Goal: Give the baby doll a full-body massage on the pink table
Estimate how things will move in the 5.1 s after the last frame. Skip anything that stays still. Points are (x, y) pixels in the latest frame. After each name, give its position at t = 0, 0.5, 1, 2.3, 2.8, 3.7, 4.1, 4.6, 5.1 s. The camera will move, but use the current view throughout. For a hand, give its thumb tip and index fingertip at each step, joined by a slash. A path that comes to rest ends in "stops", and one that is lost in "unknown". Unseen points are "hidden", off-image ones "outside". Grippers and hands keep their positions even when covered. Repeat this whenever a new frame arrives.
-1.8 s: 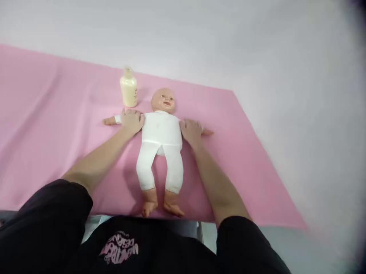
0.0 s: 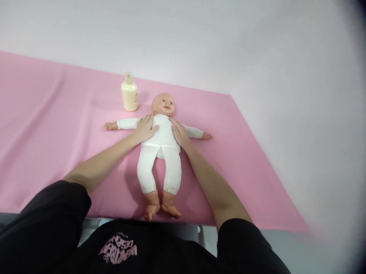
left hand: (157, 125)/(154, 116) (178, 158)/(178, 146) (182, 197)/(179, 193) (159, 129)/(166, 125) (153, 124)/(154, 116) (153, 124)/(155, 116) (152, 122)/(153, 116) (144, 119)/(142, 120) (144, 119)/(142, 121)
right hand: (173, 123)/(168, 118) (172, 123)/(168, 117) (172, 123)/(168, 118) (163, 127)/(159, 119) (165, 131)/(174, 123) (157, 131)/(154, 121) (169, 124)/(172, 118) (182, 124)/(182, 125) (157, 134)/(157, 123)

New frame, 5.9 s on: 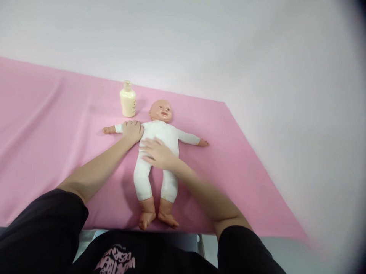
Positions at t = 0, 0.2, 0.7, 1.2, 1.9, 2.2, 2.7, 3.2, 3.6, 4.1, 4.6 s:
left hand: (142, 126)/(140, 126) (142, 126)/(140, 127) (153, 130)/(154, 122) (161, 149)/(166, 148) (158, 134)/(162, 138) (155, 131)/(159, 125) (159, 146)/(163, 147) (157, 135)/(163, 136) (146, 126)/(147, 123) (142, 125)/(140, 127) (142, 126)/(140, 126)
right hand: (142, 158)/(138, 151) (157, 139)/(153, 130) (158, 142)/(167, 131) (156, 139)/(149, 132) (163, 133)/(163, 124) (157, 141)/(164, 130) (156, 138)/(152, 125) (165, 131)/(162, 124) (178, 130)/(177, 130) (165, 132)/(167, 125) (131, 189)/(126, 177)

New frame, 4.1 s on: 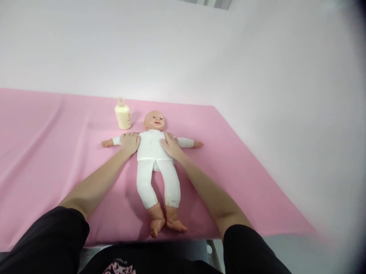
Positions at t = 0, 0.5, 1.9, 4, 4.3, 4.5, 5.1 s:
left hand: (139, 136)/(137, 137) (139, 136)/(137, 136) (155, 143)/(155, 135) (128, 131)/(124, 125) (131, 129)/(125, 121) (139, 133)/(133, 121) (138, 140)/(148, 130)
right hand: (162, 140)/(162, 133) (132, 199)/(126, 188) (179, 136)/(177, 139) (187, 136)/(200, 128) (189, 133)/(203, 126) (182, 134)/(195, 122) (174, 142)/(166, 135)

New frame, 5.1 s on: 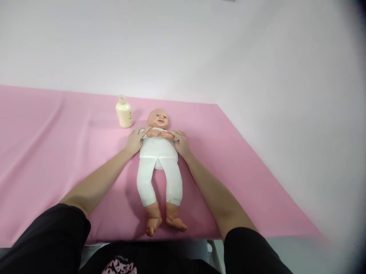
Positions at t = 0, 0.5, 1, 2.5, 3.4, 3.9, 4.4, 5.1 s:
left hand: (140, 138)/(149, 128) (137, 129)/(129, 121) (125, 124)/(121, 118) (146, 138)/(151, 128) (144, 134)/(144, 123) unknown
right hand: (176, 140)/(167, 133) (180, 133)/(190, 123) (192, 130)/(201, 123) (174, 142)/(167, 130) (177, 137)/(176, 124) unknown

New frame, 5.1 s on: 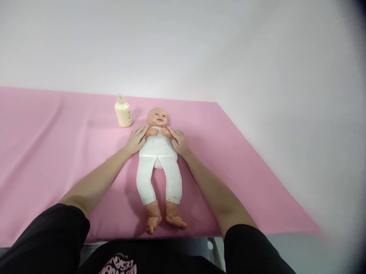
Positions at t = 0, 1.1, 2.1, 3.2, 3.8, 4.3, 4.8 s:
left hand: (145, 137)/(149, 127) (122, 125)/(121, 120) (145, 136)/(150, 128) (122, 124)/(119, 120) (147, 136)/(150, 128) (117, 126)/(119, 123) (125, 123)/(120, 115)
right hand: (173, 139)/(166, 127) (191, 130)/(193, 119) (173, 139)/(165, 128) (191, 131)/(195, 121) (172, 139)/(166, 128) (196, 132)/(203, 127) (189, 131)/(197, 119)

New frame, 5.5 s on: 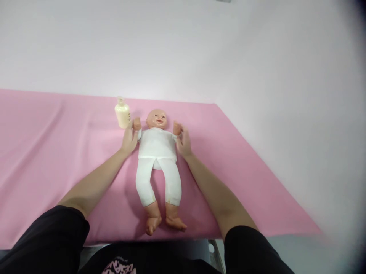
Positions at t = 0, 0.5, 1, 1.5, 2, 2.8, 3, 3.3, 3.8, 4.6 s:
left hand: (139, 130)/(137, 119) (119, 127)/(115, 122) (145, 137)/(148, 129) (138, 131)/(137, 121) (118, 128)/(117, 125) (146, 136)/(149, 129) (142, 133)/(141, 125) (122, 126)/(124, 125) (121, 126)/(123, 126) (146, 136)/(147, 128)
right hand: (176, 136)/(178, 123) (192, 134)/(199, 127) (172, 139)/(164, 131) (175, 136)/(173, 125) (192, 133)/(198, 127) (172, 138)/(165, 132) (175, 135)/(172, 127) (188, 131)/(194, 122) (190, 132)/(196, 124) (173, 140)/(167, 131)

